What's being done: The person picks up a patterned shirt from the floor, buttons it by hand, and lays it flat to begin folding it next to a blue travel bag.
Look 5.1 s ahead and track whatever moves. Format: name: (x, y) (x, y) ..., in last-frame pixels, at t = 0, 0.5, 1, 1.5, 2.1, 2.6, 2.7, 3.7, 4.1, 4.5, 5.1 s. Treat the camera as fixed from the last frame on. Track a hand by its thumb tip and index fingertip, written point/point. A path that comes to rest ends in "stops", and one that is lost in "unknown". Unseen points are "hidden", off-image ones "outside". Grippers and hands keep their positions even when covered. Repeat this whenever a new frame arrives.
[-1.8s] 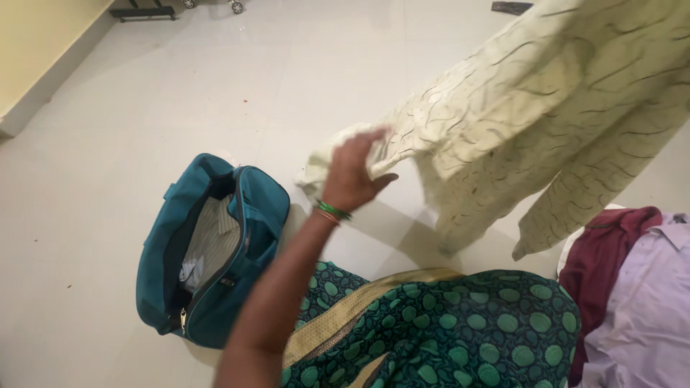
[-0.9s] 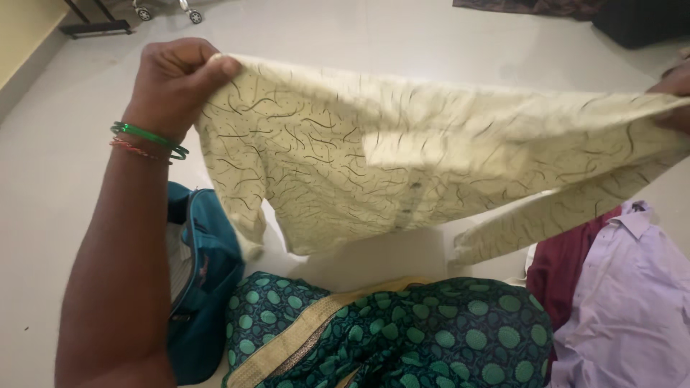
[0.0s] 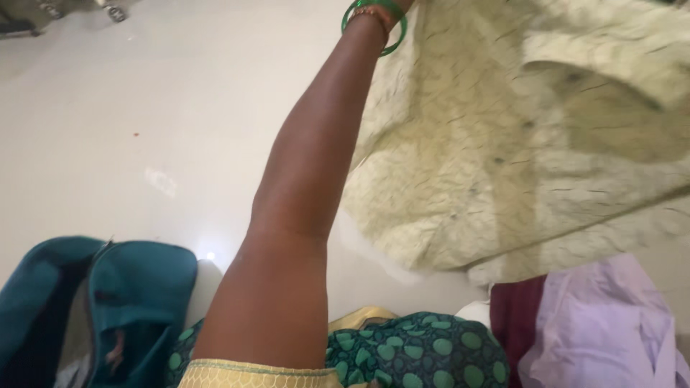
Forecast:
cream patterned long-sleeved shirt: (517, 145) (518, 145) (419, 203) (367, 200) (363, 210) (363, 224) (360, 222) (359, 215) stops
left hand: (382, 2)/(372, 11) (380, 29)/(391, 12) (314, 126)/(327, 106) (251, 159)/(259, 139) (322, 286)/(306, 240) (301, 327)/(300, 267) (294, 329)/(295, 269) (286, 200)/(282, 182) (284, 176)/(273, 161) (280, 173)/(269, 157) (296, 213)/(284, 194)
right hand: (628, 166)/(628, 159) (578, 262)/(578, 237) (368, 308)/(366, 300) (302, 307)/(298, 297) (406, 248)/(402, 226) (468, 279)/(468, 255) (466, 287)/(465, 261) (385, 196)/(391, 177) (378, 162)/(385, 141) (398, 158)/(405, 140) (383, 202)/(387, 178)

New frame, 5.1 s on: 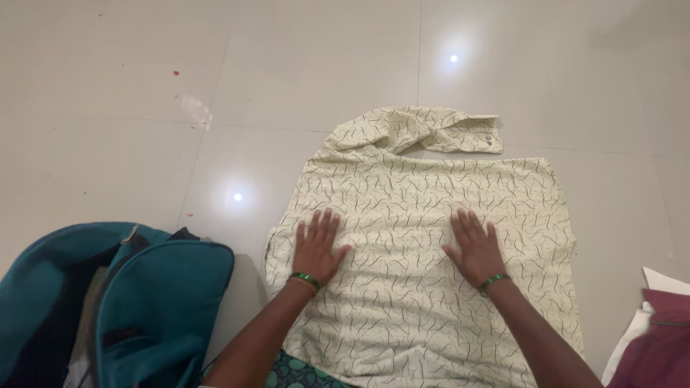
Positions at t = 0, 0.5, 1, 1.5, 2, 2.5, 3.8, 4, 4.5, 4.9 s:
left hand: (345, 241)/(332, 212) (329, 282)/(321, 249) (326, 332)/(330, 288) (321, 342)/(330, 298) (366, 375)/(377, 362) (368, 375)/(383, 356) (344, 343)/(340, 273) (340, 347)/(340, 269) (344, 357)/(343, 282) (343, 357)/(337, 288)
right hand: (449, 243)/(460, 213) (486, 286)/(499, 256) (536, 354)/(530, 314) (558, 384)/(560, 350) outside/(524, 386) outside/(541, 372) (350, 317)/(359, 275) (411, 321)/(422, 276) (544, 350)/(576, 319) (546, 372)/(566, 336)

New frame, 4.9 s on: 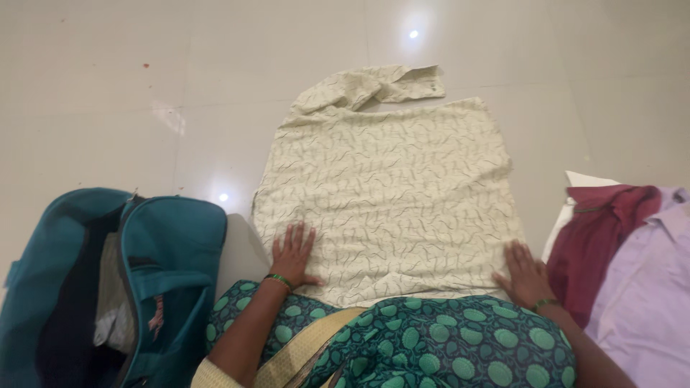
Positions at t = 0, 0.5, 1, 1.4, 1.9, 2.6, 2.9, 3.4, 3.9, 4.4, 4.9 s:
left hand: (323, 284)/(311, 227) (325, 224)/(315, 197) (336, 200)/(326, 180) (375, 200)/(370, 178) (372, 196)/(368, 174) (349, 185)/(339, 163) (337, 159)/(333, 144) (312, 142)/(298, 122) (322, 182)/(306, 159) (327, 216)/(315, 189) (328, 250)/(315, 218)
right hand: (495, 273)/(508, 241) (440, 200)/(448, 176) (505, 173)/(519, 165) (491, 163)/(500, 165) (495, 163)/(507, 157) (475, 169)/(488, 147) (426, 147)/(439, 124) (428, 123)/(438, 100) (415, 176)/(423, 147) (448, 213)/(461, 185) (490, 239)/(511, 211)

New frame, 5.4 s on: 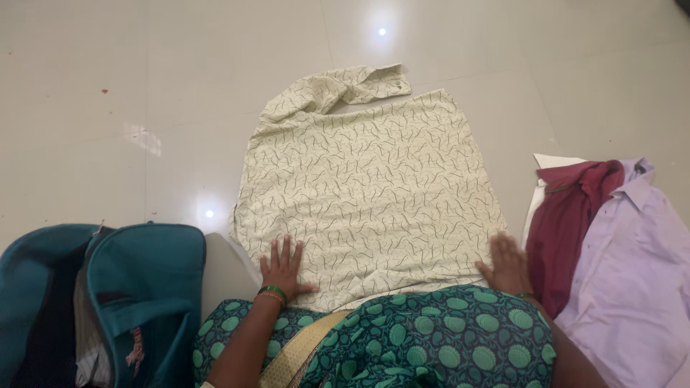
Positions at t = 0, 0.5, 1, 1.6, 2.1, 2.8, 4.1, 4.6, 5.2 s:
cream patterned long-sleeved shirt: (367, 199) (367, 199) (367, 199) (367, 199) (367, 199) (369, 188) (366, 195) (359, 184) (356, 166)
left hand: (319, 292)/(299, 241) (309, 307)/(295, 245) (311, 293)/(292, 236) (309, 294)/(290, 235) (314, 287)/(300, 240) (361, 309)/(361, 306) (339, 298)/(352, 286) (238, 184)/(252, 179) (262, 193)/(245, 182)
right hand: (481, 262)/(498, 235) (480, 268)/(496, 240) (452, 224)/(467, 191) (418, 261)/(412, 208) (478, 263)/(482, 218) (478, 284)/(474, 269) (478, 282)/(471, 263) (476, 222)/(471, 217) (464, 156)/(471, 164)

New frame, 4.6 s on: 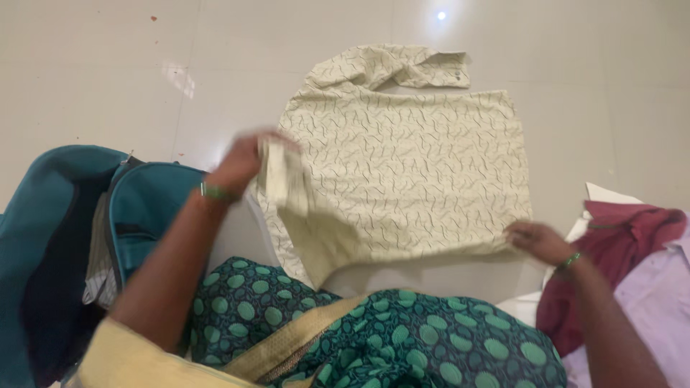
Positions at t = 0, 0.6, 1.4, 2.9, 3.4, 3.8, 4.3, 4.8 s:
cream patterned long-sleeved shirt: (399, 172) (397, 153) (393, 167) (396, 174) stops
left hand: (280, 147)/(294, 146) (297, 161)/(280, 146) (269, 206)/(264, 189) (364, 217)/(362, 188) (300, 218)/(300, 189) (307, 209)/(300, 180) (327, 235)/(330, 206) (340, 223)/(343, 197)
right hand: (511, 238)/(506, 232) (515, 165)/(519, 175) (522, 230)/(529, 221) (414, 221)/(424, 186) (472, 217)/(492, 190) (462, 206)/(486, 180) (427, 223)/(441, 191) (430, 209)/(447, 178)

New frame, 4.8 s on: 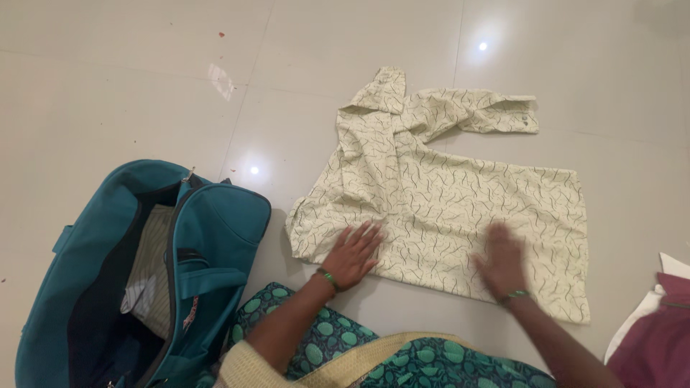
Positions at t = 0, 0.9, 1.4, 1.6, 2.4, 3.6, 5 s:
cream patterned long-sleeved shirt: (447, 219) (447, 219) (447, 219) (446, 209) (430, 207) (428, 205) (423, 212)
left hand: (378, 262)/(382, 234) (341, 259)/(344, 233) (348, 225)/(354, 222) (344, 220)/(353, 218) (318, 208)/(355, 219) (321, 249)/(322, 246) (321, 252)/(315, 246)
right hand: (472, 255)/(492, 225) (501, 282)/(512, 251) (417, 175)/(415, 165) (385, 134)/(382, 121) (522, 97)/(511, 87) (571, 267)/(564, 262) (575, 277)/(582, 270)

